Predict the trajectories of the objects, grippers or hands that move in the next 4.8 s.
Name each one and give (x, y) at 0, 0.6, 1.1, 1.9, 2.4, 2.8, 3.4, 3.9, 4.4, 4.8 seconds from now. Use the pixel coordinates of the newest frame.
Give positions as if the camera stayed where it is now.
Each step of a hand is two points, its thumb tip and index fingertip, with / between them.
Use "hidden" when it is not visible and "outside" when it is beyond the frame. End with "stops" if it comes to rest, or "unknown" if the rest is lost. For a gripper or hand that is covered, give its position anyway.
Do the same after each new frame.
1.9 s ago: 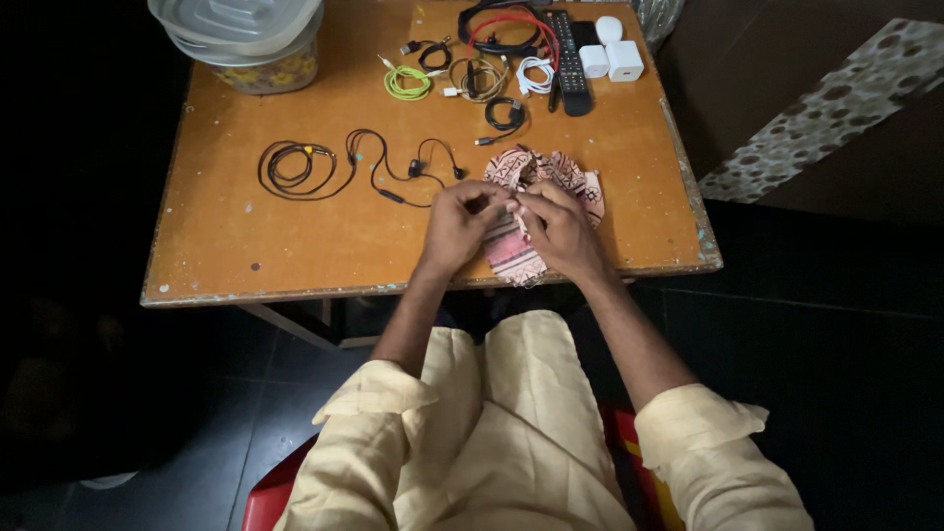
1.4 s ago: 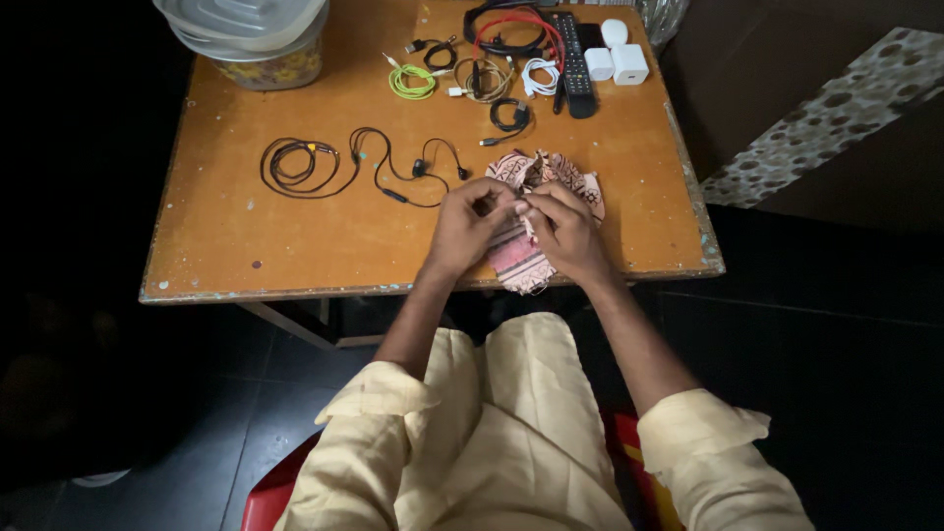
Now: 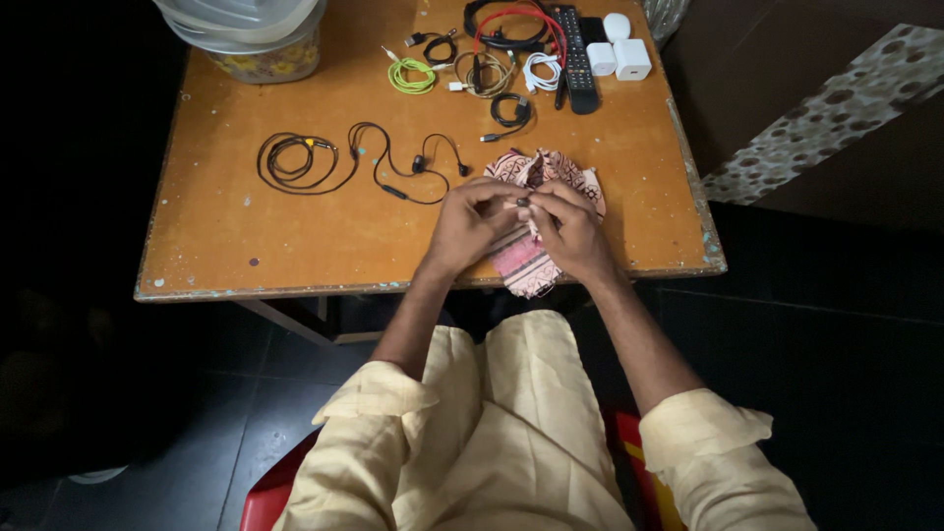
small black and yellow ear tip: (522, 201) (521, 195) (519, 201) (520, 202) (520, 201) (521, 200) (512, 189) (505, 184) stops
left hand: (523, 216)/(523, 196) (515, 205)/(515, 189) (520, 211)/(517, 190) (514, 209)/(518, 192) (516, 206)/(518, 191) (517, 208)/(515, 200) (501, 194)/(505, 184) (495, 195)/(499, 174) (497, 195)/(502, 172) (495, 187)/(501, 173)
right hand: (533, 209)/(530, 201) (532, 208)/(526, 198) (532, 209)/(525, 198) (529, 210)/(523, 200) (527, 209)/(523, 200) (528, 210)/(523, 198) (534, 207)/(523, 191) (534, 206)/(523, 187) (534, 205)/(525, 187) (551, 214)/(529, 179)

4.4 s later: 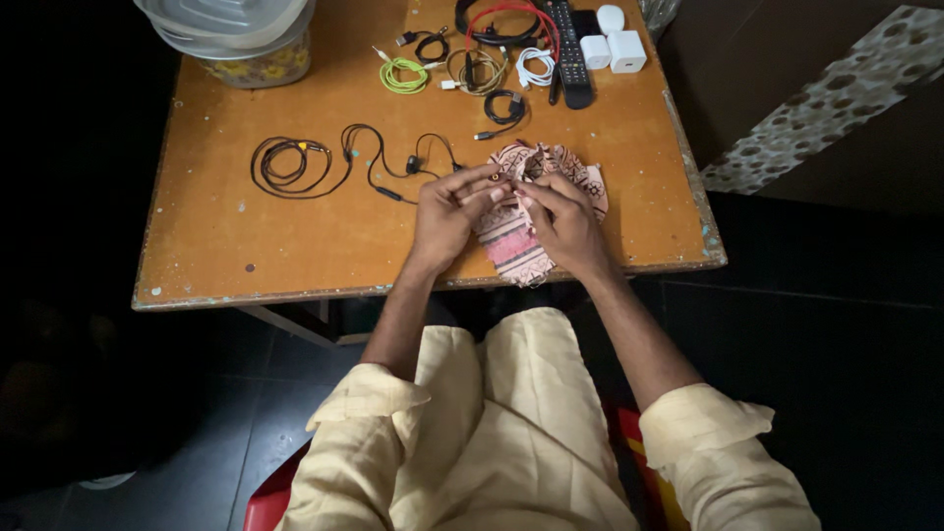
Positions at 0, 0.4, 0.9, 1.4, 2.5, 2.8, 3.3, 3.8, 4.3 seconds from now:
small black and yellow ear tip: (497, 178) (500, 179) (507, 185) (504, 188) (512, 188) (507, 188) (504, 195) stops
left hand: (493, 194)/(498, 169) (491, 185)/(496, 171) (499, 199)/(504, 183) (507, 201)/(508, 184) (504, 203)/(512, 185) (499, 199)/(500, 182) (496, 197)/(498, 196) stops
right hand: (531, 202)/(520, 185) (548, 211)/(525, 176) (540, 207)/(529, 186) (632, 179)/(633, 162) (516, 198)/(515, 195) (520, 191)/(517, 189) (513, 198)/(510, 193) stops

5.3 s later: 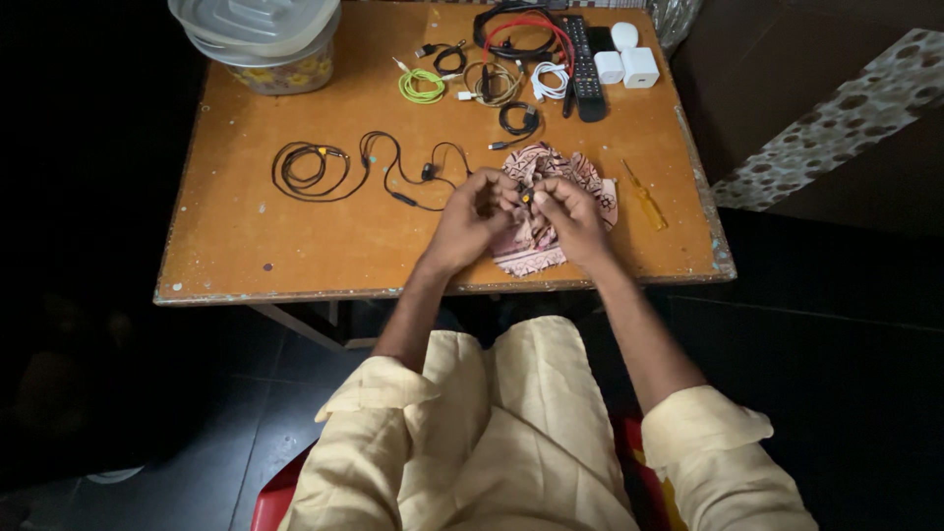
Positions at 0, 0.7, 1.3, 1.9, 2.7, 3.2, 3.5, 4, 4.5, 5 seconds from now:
small black and yellow ear tip: (527, 196) (504, 181) (522, 190) (526, 198) (524, 193) (525, 196) (525, 198) (525, 200) stops
left hand: (511, 216)/(510, 193) (502, 196)/(504, 180) (509, 204)/(514, 194) (520, 207)/(529, 205) (513, 192)/(522, 198) (514, 203)/(523, 196) (514, 206)/(525, 201) (517, 203)/(524, 204) (519, 201)/(526, 199) (530, 220)/(528, 212)

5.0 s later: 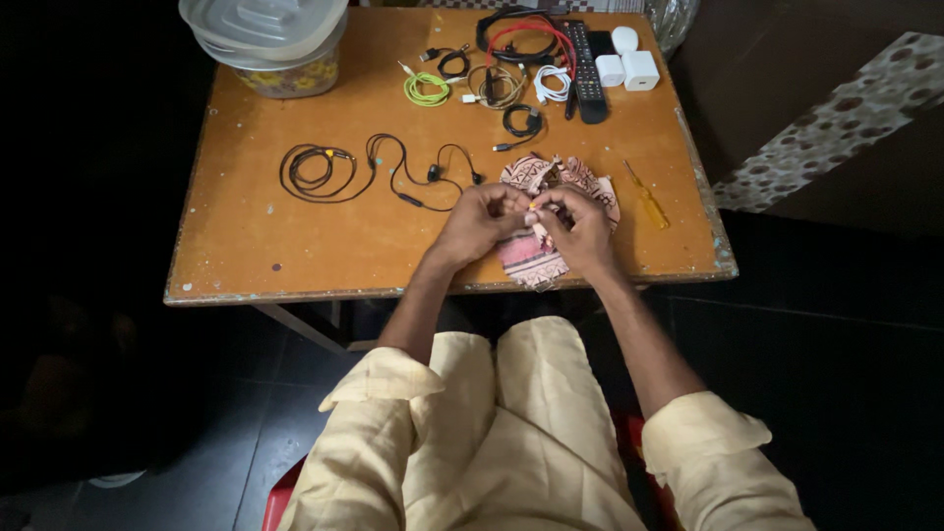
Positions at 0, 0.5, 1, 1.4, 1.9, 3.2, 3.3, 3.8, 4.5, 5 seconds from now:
left hand: (533, 220)/(531, 212) (526, 209)/(533, 200) (521, 207)/(530, 212) (517, 201)/(526, 208) (521, 202)/(528, 216) (513, 210)/(523, 202) stops

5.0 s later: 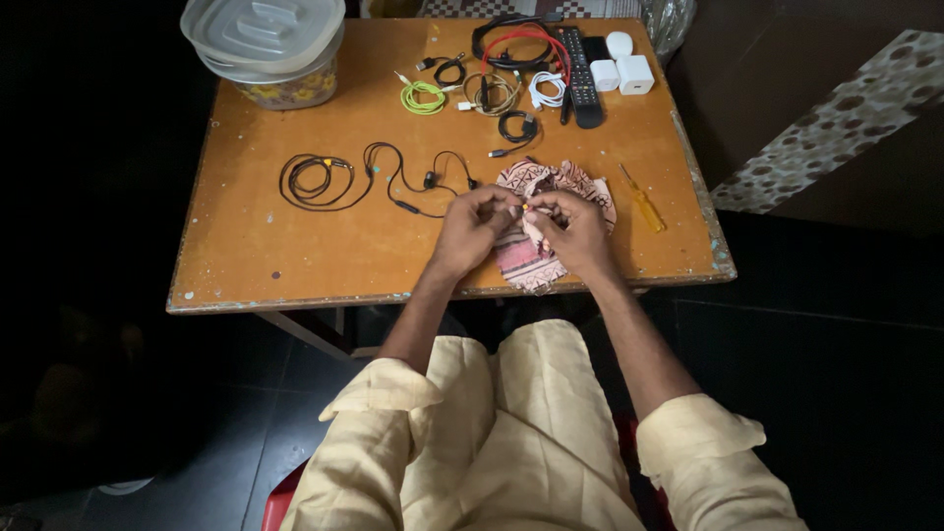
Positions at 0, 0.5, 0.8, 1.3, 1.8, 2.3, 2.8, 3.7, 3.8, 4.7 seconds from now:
right hand: (527, 216)/(529, 202) (528, 217)/(527, 202) (530, 214)/(529, 205) (541, 202)/(539, 196) (532, 214)/(533, 205) stops

